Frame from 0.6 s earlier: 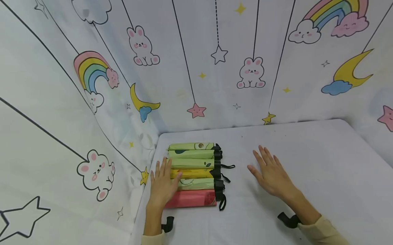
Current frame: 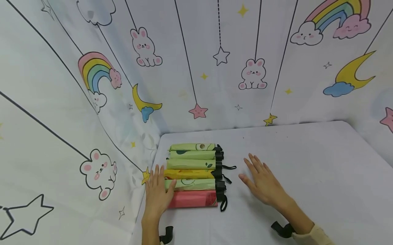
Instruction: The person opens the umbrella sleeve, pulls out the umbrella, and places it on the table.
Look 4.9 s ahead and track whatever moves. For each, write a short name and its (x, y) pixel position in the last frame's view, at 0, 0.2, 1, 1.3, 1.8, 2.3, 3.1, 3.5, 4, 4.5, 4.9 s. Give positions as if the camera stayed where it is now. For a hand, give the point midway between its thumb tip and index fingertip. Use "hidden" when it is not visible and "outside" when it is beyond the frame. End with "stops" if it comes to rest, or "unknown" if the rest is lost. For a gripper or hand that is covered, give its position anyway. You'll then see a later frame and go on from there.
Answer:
left hand: (170, 174) (168, 176) (158, 183) (155, 186) (154, 190) (154, 194) (154, 199) (153, 200) stops

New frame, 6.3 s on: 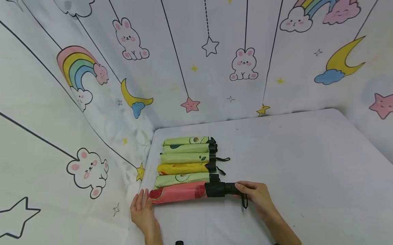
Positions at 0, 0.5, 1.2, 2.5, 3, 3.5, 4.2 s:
black and red folded umbrella: (220, 189) (223, 189) (227, 189) (238, 187) (243, 187) (250, 188) (259, 190)
right hand: (237, 184) (245, 184) (256, 184) (272, 184) (280, 185) (289, 187) (300, 189)

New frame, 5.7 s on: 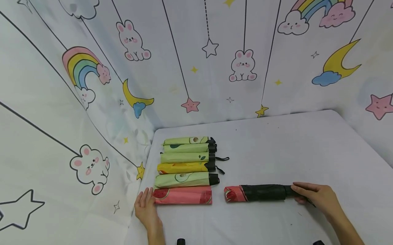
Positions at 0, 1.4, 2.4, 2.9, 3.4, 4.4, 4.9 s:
left hand: (147, 195) (148, 186) stops
right hand: (296, 187) (264, 172) (230, 171) (221, 173) (215, 176) (214, 180) (213, 177)

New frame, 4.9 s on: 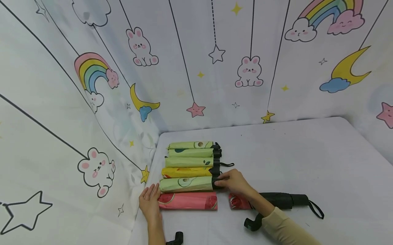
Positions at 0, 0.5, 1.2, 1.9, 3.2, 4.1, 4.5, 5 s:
black and green folded umbrella: (217, 183) (216, 179) (217, 176) (220, 175) (226, 175) (228, 176) (228, 174) (232, 174)
right hand: (217, 183) (217, 177) (224, 174) (233, 171) (243, 170) (246, 171) (252, 169) (260, 169)

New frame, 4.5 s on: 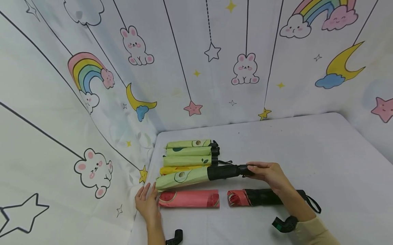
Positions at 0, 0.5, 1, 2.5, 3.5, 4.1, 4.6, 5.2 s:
black and green folded umbrella: (226, 171) (229, 171) (237, 171) (254, 178) (257, 181) stops
right hand: (250, 166) (257, 166) (265, 167) (289, 174) (292, 176) (293, 178) (285, 170) (260, 161)

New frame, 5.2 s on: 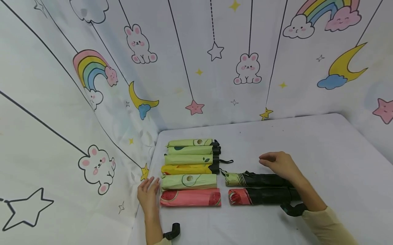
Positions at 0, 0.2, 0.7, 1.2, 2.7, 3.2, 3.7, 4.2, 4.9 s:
left hand: (151, 181) (151, 178) (152, 174) (154, 172) (158, 170) (157, 171) stops
right hand: (262, 160) (254, 160) (238, 161) (230, 163) (218, 170) (217, 168) (214, 162) (213, 162) (216, 160)

